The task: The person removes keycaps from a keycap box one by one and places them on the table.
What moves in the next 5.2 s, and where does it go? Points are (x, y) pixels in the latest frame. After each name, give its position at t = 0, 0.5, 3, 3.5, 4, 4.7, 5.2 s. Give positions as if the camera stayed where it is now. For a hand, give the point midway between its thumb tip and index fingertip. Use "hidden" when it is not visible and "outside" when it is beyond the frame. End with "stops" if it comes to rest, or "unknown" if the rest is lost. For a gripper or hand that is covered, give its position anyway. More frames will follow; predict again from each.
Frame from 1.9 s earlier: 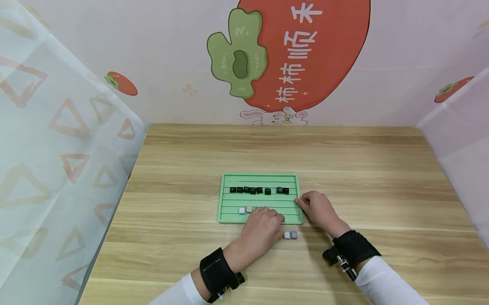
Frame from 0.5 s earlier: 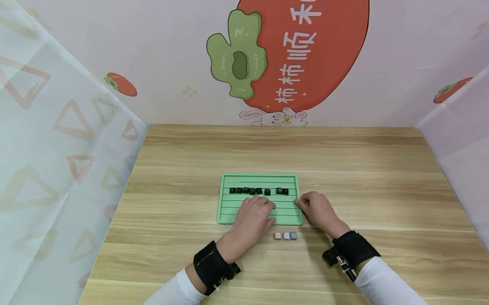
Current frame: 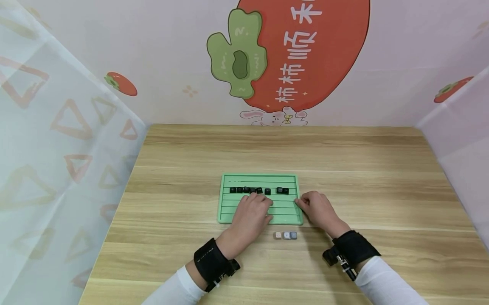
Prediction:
left hand: (269, 212) (268, 212) (268, 213) (270, 217) (269, 219) (270, 224) (270, 228)

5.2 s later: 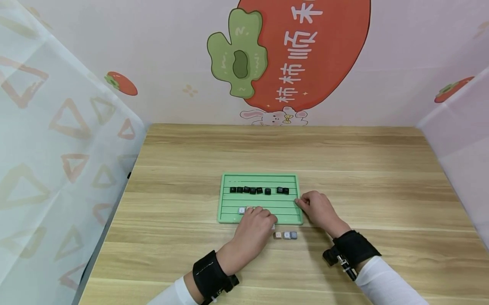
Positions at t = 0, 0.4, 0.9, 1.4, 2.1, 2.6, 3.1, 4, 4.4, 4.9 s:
left hand: (270, 228) (271, 231) (271, 234) (270, 235) (270, 236) (272, 235) (270, 229) (263, 216) (262, 212) (260, 213)

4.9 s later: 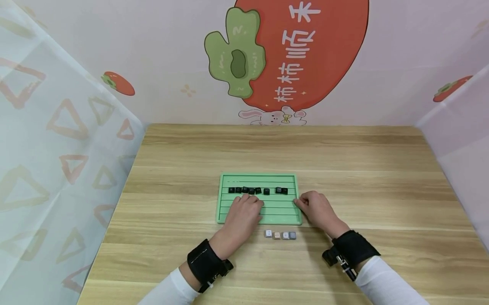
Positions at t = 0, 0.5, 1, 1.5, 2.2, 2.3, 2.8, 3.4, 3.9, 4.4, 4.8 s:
left hand: (259, 213) (252, 213) (253, 211) (255, 211) (259, 214) (259, 215) (260, 218) (259, 223) (261, 227) (261, 232) (260, 234)

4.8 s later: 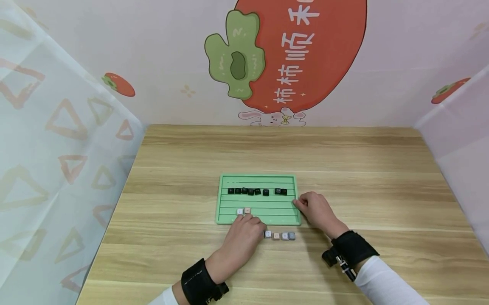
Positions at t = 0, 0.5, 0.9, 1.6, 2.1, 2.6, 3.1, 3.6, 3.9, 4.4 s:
left hand: (259, 234) (258, 235) (258, 235) (262, 237) (263, 234) (261, 227) (259, 224) (257, 221) (255, 218) (251, 215)

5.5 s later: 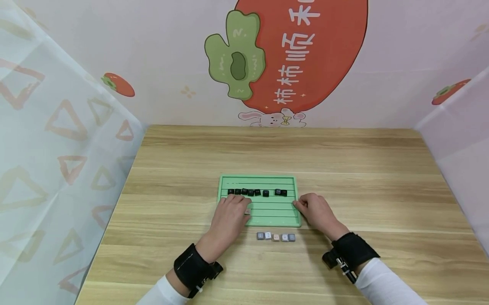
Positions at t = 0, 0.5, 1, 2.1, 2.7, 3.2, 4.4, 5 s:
left hand: (247, 210) (247, 213) (245, 213) (247, 213) (247, 216) (247, 220) (249, 227) (250, 232)

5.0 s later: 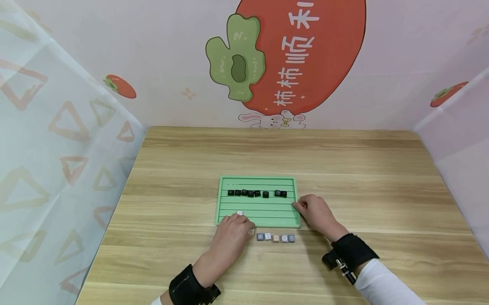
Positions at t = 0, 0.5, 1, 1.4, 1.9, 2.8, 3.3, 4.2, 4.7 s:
left hand: (250, 233) (250, 235) (250, 239) (250, 240) (250, 240) (250, 237) (249, 234) (246, 226) (243, 221)

